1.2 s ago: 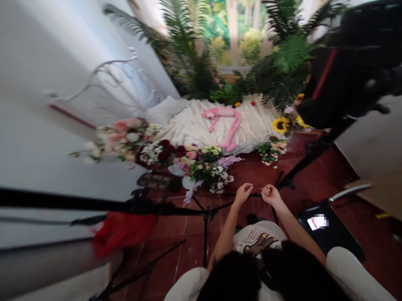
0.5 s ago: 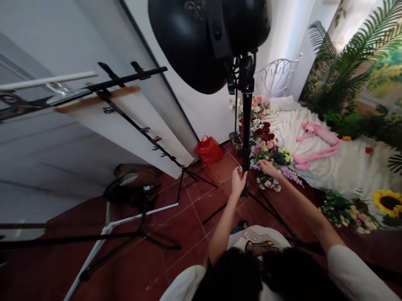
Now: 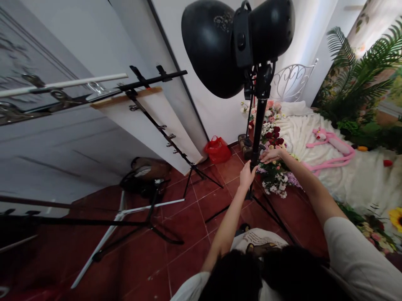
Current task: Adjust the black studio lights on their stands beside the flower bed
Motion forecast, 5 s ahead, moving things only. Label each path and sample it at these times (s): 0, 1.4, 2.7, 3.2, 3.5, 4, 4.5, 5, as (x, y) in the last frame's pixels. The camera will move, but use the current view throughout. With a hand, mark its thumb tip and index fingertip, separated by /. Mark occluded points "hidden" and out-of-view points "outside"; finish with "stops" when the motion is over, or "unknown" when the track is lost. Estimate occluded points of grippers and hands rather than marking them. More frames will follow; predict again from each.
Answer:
black dome-reflector studio lamp on stand: (242, 46) (268, 54) (316, 178) stops
left hand: (258, 166)/(253, 160) (255, 164)/(252, 161) (274, 190)/(275, 194) (351, 262)/(354, 261) outside/(395, 297) outside/(390, 296) (380, 300)/(389, 297) (346, 277)/(347, 271)
right hand: (261, 163)/(260, 161) (263, 154)/(261, 151) (293, 204)/(291, 206) (342, 287)/(340, 278) outside outside outside (390, 296)/outside

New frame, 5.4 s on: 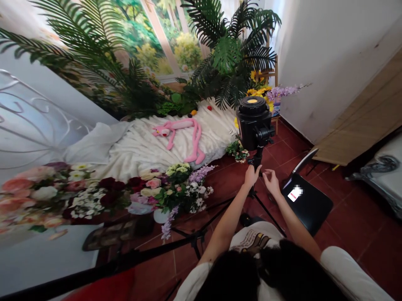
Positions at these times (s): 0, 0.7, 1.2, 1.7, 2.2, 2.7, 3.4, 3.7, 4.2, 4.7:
left hand: (260, 166)/(258, 167) (260, 167)/(258, 166) (220, 176)/(223, 175) (154, 236)/(160, 229) (113, 273)/(99, 277) (109, 265)/(96, 271) (110, 264)/(98, 271) stops
right hand: (264, 174)/(267, 171) (261, 177)/(260, 175) (233, 180)/(230, 181) (178, 222)/(175, 226) (119, 244)/(125, 244) (122, 246)/(112, 248) outside outside/(60, 285) (113, 247)/(106, 247) (103, 249)/(107, 242)

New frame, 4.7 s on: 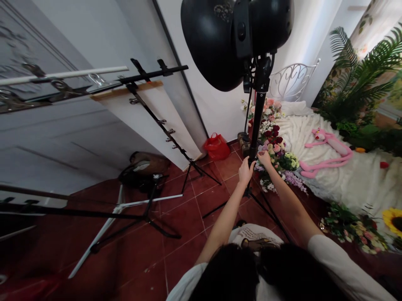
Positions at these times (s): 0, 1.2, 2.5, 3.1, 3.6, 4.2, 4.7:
black dome-reflector studio lamp on stand: (242, 35) (280, 171) stops
left hand: (255, 162)/(251, 156) (355, 276)/(359, 272) (375, 299)/(378, 289) (374, 298)/(374, 287) (374, 299)/(373, 288) (333, 231)/(334, 231) (268, 177)/(269, 178)
right hand: (257, 152)/(259, 152) (338, 289)/(336, 285) outside outside (353, 300)/outside (332, 252)/(334, 251) (279, 190)/(279, 189)

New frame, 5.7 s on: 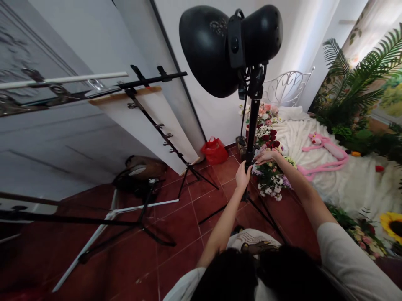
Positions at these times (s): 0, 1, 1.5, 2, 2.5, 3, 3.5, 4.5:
black dome-reflector studio lamp on stand: (236, 48) (259, 59) (260, 57) (259, 60) (303, 181) stops
left hand: (251, 167)/(246, 160) (248, 166)/(246, 161) (249, 165)/(247, 161) (249, 166)/(247, 161) (256, 181)/(256, 181) (310, 215)/(307, 214) (372, 300)/(378, 296) (357, 291)/(366, 291)
right hand: (256, 164)/(255, 162) (248, 143)/(250, 139) (255, 160)/(256, 157) (254, 157)/(257, 158) (277, 191)/(277, 192) (318, 244)/(315, 244) outside/(345, 299) (377, 295)/outside

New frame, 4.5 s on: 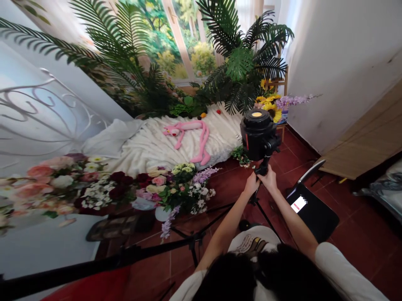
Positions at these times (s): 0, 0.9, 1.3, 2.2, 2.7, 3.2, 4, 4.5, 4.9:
left hand: (260, 177)/(261, 171) (263, 176)/(262, 174) (264, 175)/(262, 174) (183, 204)/(185, 198) (124, 274)/(130, 263) (113, 258)/(103, 260) stops
right hand: (259, 172)/(263, 165) (267, 184)/(269, 181) (268, 181)/(268, 180) (204, 198)/(199, 201) (152, 237)/(145, 242) (123, 239)/(116, 244) (19, 286)/outside (48, 299)/(59, 272) (103, 260)/(94, 251)

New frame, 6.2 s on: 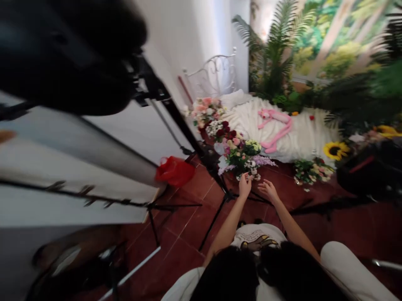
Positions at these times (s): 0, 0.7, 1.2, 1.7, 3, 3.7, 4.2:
black LED studio light with red stripe on stand: (371, 171) (388, 171) (391, 169) outside outside hidden hidden
left hand: (251, 177)/(249, 174) (330, 211)/(328, 206) (333, 211)/(331, 210) (335, 212)/(336, 204) (336, 212)/(336, 206) (247, 172)/(249, 171) (219, 179)/(218, 176)
right hand: (264, 183)/(265, 181) (330, 226)/(328, 223) (335, 216)/(345, 212) (369, 199)/(376, 197) (324, 224)/(329, 221) (259, 178)/(259, 176) (234, 175)/(232, 175)

